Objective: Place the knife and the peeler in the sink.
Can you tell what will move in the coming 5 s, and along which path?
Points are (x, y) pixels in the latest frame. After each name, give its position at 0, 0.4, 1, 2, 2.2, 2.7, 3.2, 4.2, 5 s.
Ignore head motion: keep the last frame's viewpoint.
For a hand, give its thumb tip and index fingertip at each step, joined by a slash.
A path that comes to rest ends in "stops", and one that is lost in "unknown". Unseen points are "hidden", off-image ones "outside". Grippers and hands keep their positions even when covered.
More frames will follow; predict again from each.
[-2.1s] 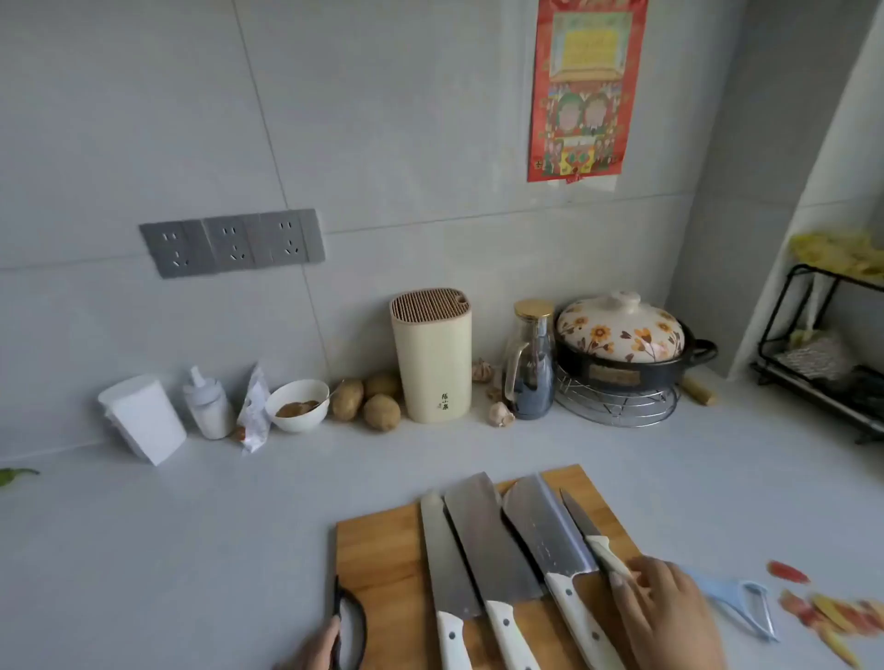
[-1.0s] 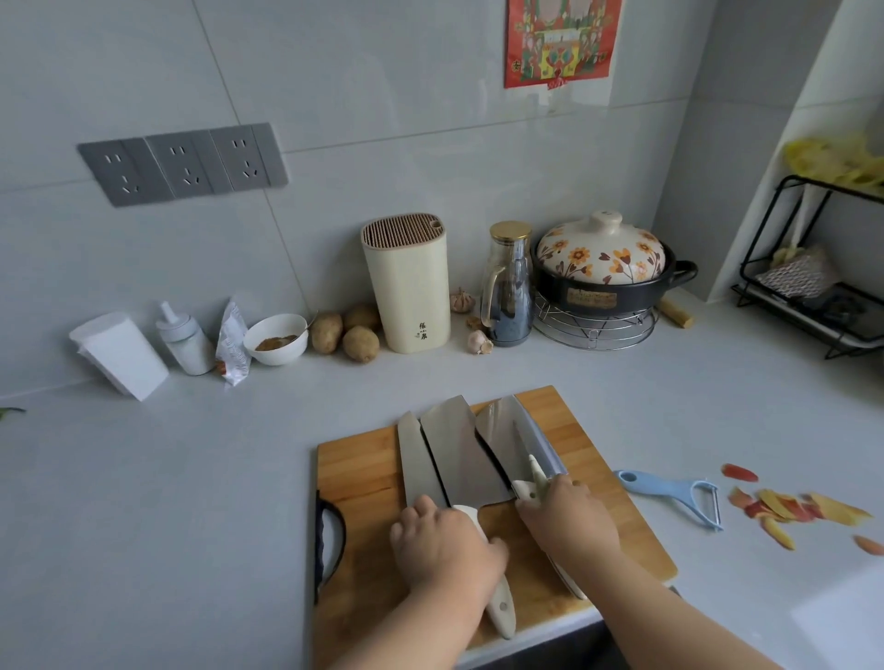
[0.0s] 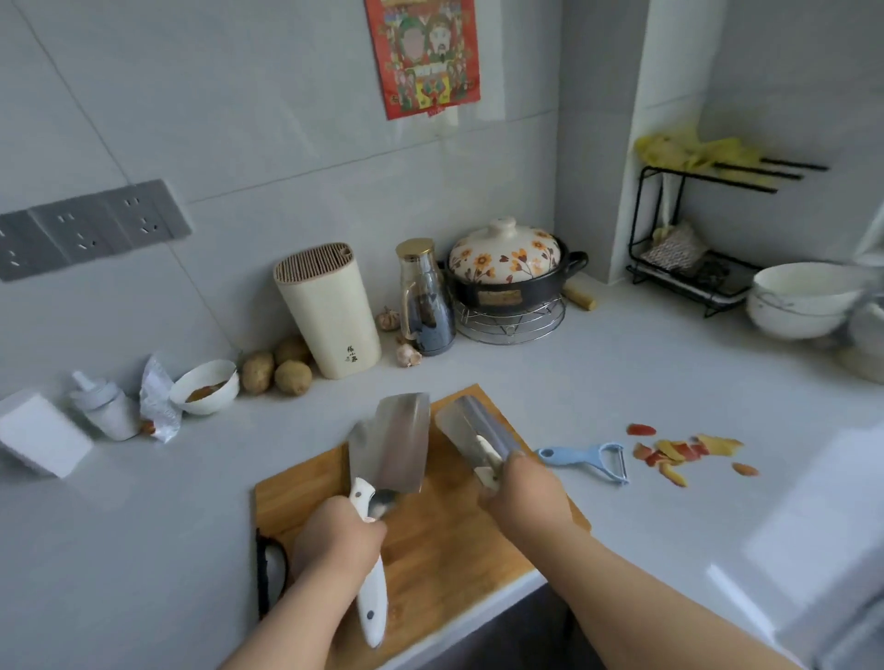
white-handled cleaver and slim knife: (385, 467) (551, 436) outside outside outside outside outside outside outside
white-handled broad knife and paring knife: (482, 445) (676, 471) outside outside outside outside outside outside outside
light blue peeler: (586, 459) (586, 459) (586, 459) (586, 459) (586, 459) (586, 459) (586, 459) (586, 459) (674, 440)
left hand: (370, 519)/(360, 528) (528, 503)/(500, 494) outside outside outside outside outside (687, 530)/(669, 506) (661, 451)/(647, 479)
right hand: (489, 482)/(500, 475) (678, 524)/(705, 540) unknown

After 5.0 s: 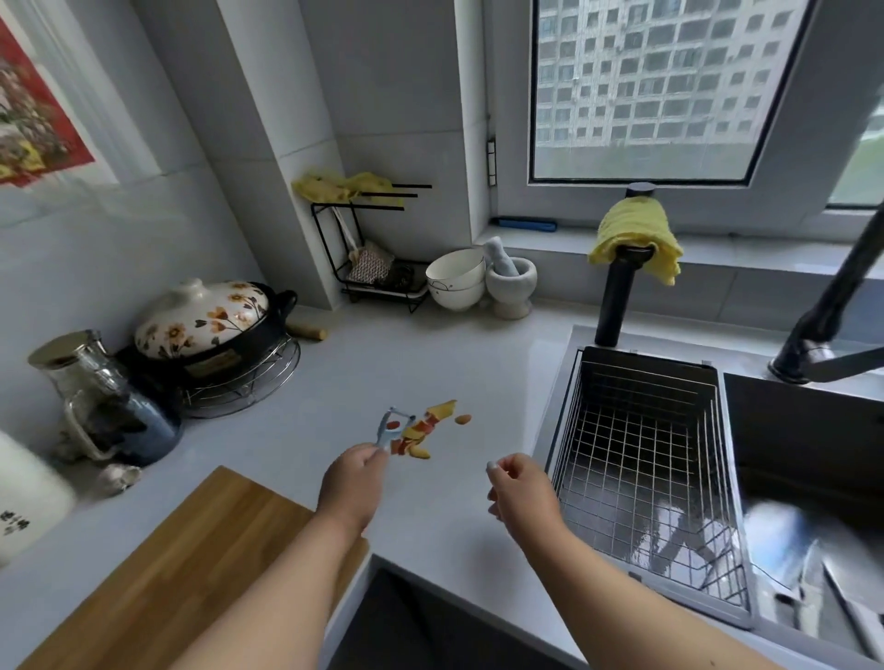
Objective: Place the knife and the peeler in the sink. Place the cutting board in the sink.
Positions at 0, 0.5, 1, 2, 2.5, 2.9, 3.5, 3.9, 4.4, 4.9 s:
light blue peeler: (388, 431) (625, 410) outside outside hidden hidden hidden hidden hidden hidden
wooden cutting board: (193, 594) (193, 594) (193, 594) (193, 594) (193, 594) (193, 594) outside (244, 582) (573, 478) (877, 512)
left hand: (388, 444)/(386, 474) (581, 409)/(628, 429) (818, 514)/(839, 533) (672, 468)/(691, 477) (342, 522)/(354, 524) outside outside outside (390, 454)/(401, 464) (700, 391)/(731, 419)
right hand: (492, 461)/(490, 476) (601, 444)/(593, 449) outside (760, 457)/(757, 456) (442, 458)/(452, 462) (288, 518)/(322, 505) (304, 497)/(345, 501) (424, 429)/(438, 464) (801, 423)/(772, 467) outside

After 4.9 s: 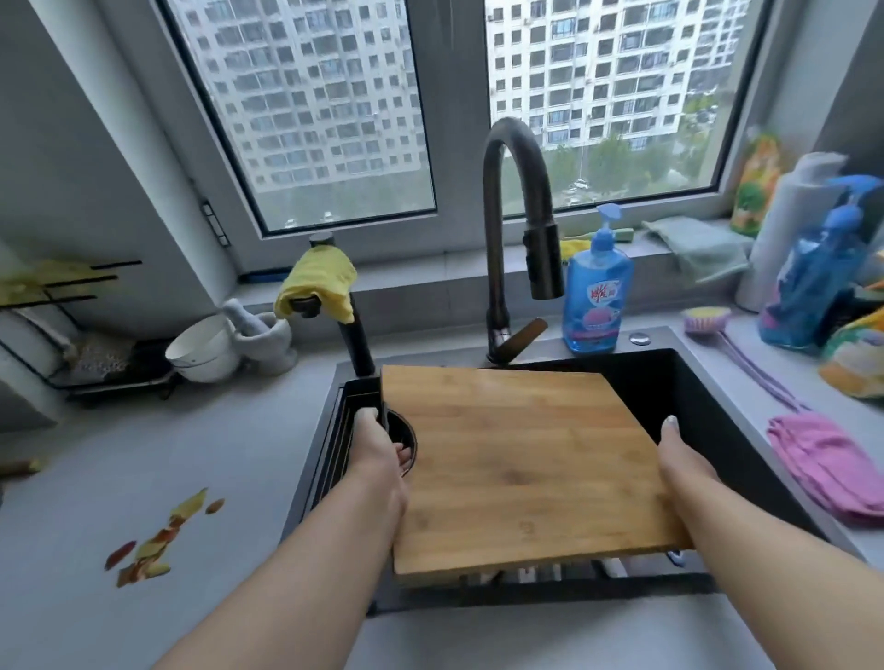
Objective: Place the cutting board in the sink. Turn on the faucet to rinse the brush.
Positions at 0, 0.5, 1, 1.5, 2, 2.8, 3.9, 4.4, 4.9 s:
wooden cutting board: (522, 463) (592, 473) (582, 510) (573, 526) (581, 514) stops
purple dish brush: (736, 354) (736, 354) (736, 354) (736, 354) (736, 354) (711, 339) hidden hidden (644, 297)
left hand: (377, 414)/(400, 431) (483, 402)/(491, 416) (498, 443)/(475, 472) (502, 472)/(491, 492) (546, 393)/(542, 400) (528, 336)/(528, 336) unknown
right hand: (669, 416)/(679, 470) (719, 437)/(721, 486) (690, 446)/(696, 484) (658, 459)/(660, 492) (694, 368)/(699, 370) (721, 383)/(727, 391) unknown

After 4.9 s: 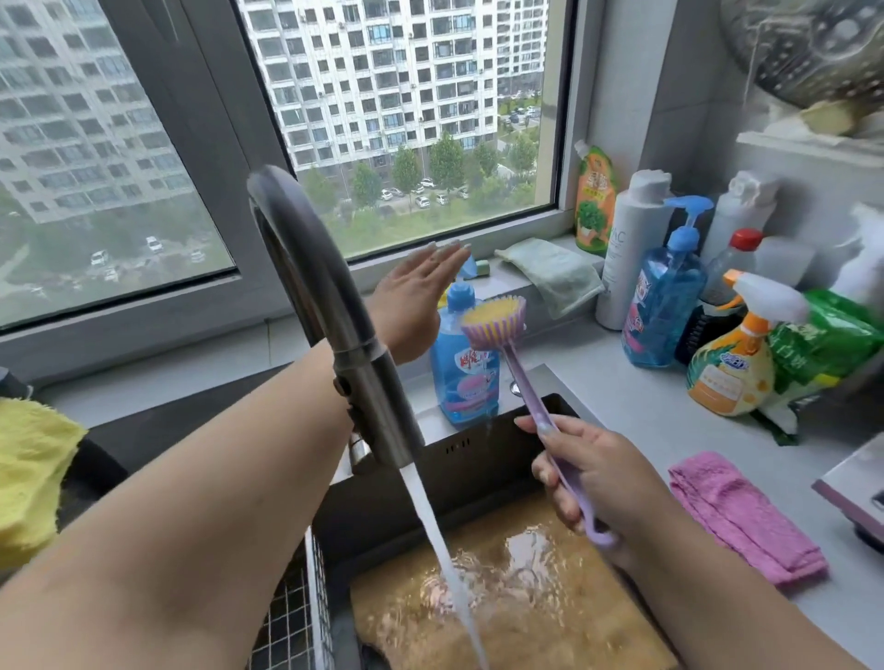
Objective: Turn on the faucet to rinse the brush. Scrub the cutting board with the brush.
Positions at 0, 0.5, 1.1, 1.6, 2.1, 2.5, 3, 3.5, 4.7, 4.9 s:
wooden cutting board: (500, 601) (500, 601) (500, 601) (489, 638) (502, 636) (508, 617) (476, 642) stops
purple dish brush: (529, 394) (515, 370) (560, 443) (557, 590) (583, 628) (553, 646) (471, 653) (404, 642) (465, 592) (503, 591)
left hand: (418, 296)/(461, 235) (428, 294)/(470, 258) (402, 373)/(414, 343) (402, 668)/outside outside (391, 627)/(407, 661) (365, 643)/(370, 622) (367, 647)/(381, 632) (363, 650)/(362, 622) (364, 652)/(362, 615)
right hand: (539, 424)/(513, 419) (521, 389)/(499, 385) (576, 493)/(548, 480) (579, 640)/(570, 645) outside/(589, 666) outside/(556, 664) outside/(474, 630) outside/(414, 649) (488, 620)/(465, 607) (523, 616)/(499, 593)

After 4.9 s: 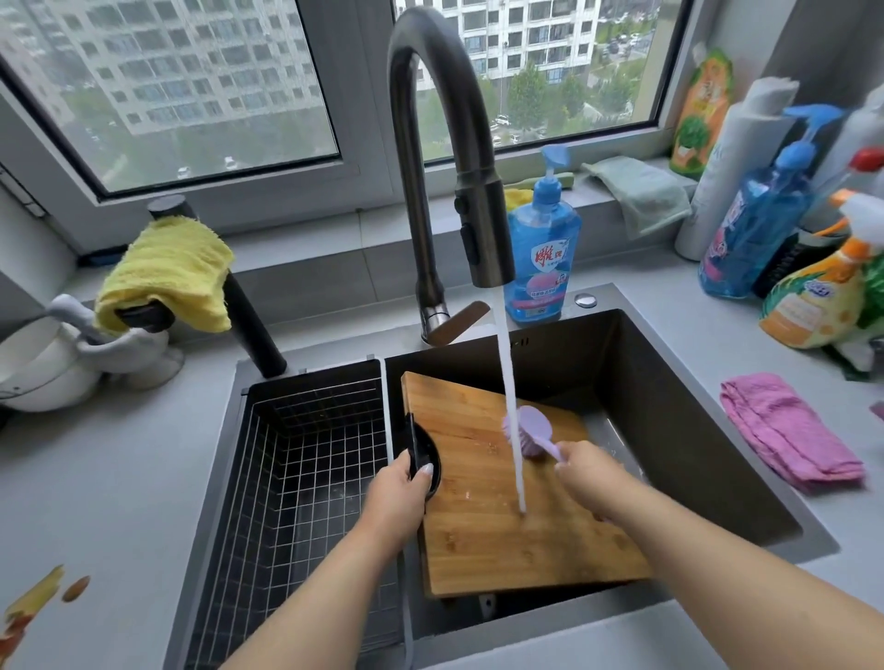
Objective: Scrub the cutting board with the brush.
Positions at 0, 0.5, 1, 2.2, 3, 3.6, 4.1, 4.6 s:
wooden cutting board: (514, 490) (521, 491) (531, 485) (537, 465) (527, 496) stops
purple dish brush: (547, 446) (523, 477) (563, 477) (572, 509) (510, 432) (483, 410) (588, 448) (548, 437)
left hand: (429, 464)/(427, 444) (430, 461)/(440, 452) (420, 455)/(417, 476) (426, 459)/(384, 418) (423, 456)/(427, 445) (424, 463)/(429, 449) (427, 465)/(420, 442) (425, 466)/(426, 449)
right hand: (562, 465)/(542, 451) (549, 512)/(534, 476) (582, 495)/(573, 500) (620, 531)/(582, 524) (535, 446)/(511, 428) (510, 428)/(491, 409) (596, 460)/(580, 452) (572, 459)/(547, 442)

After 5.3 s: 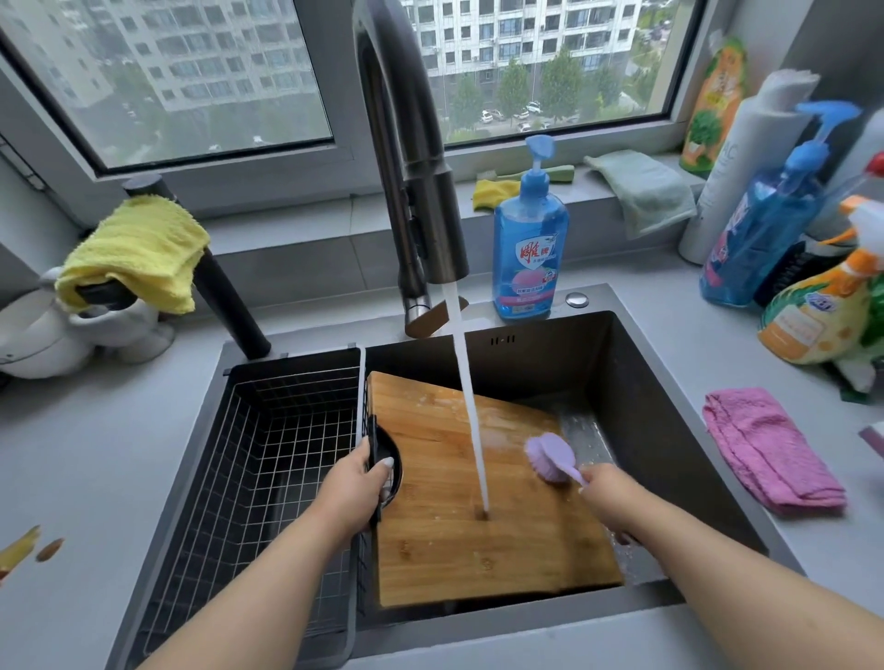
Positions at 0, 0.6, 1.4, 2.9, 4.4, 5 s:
wooden cutting board: (483, 495) (481, 496) (478, 496) (453, 460) (445, 440) (448, 458)
purple dish brush: (572, 472) (448, 405) (518, 500) (614, 414) (633, 380) (549, 462)
left hand: (389, 456)/(386, 434) (389, 456)/(399, 444) (387, 454)/(396, 440) (348, 379)/(352, 420) (287, 413)/(302, 413) (370, 460)/(395, 426)
right hand: (584, 489)/(565, 483) (475, 414)/(456, 397) (542, 527)/(523, 497) (603, 448)/(612, 452) (590, 417)/(592, 400) (557, 479)/(554, 484)

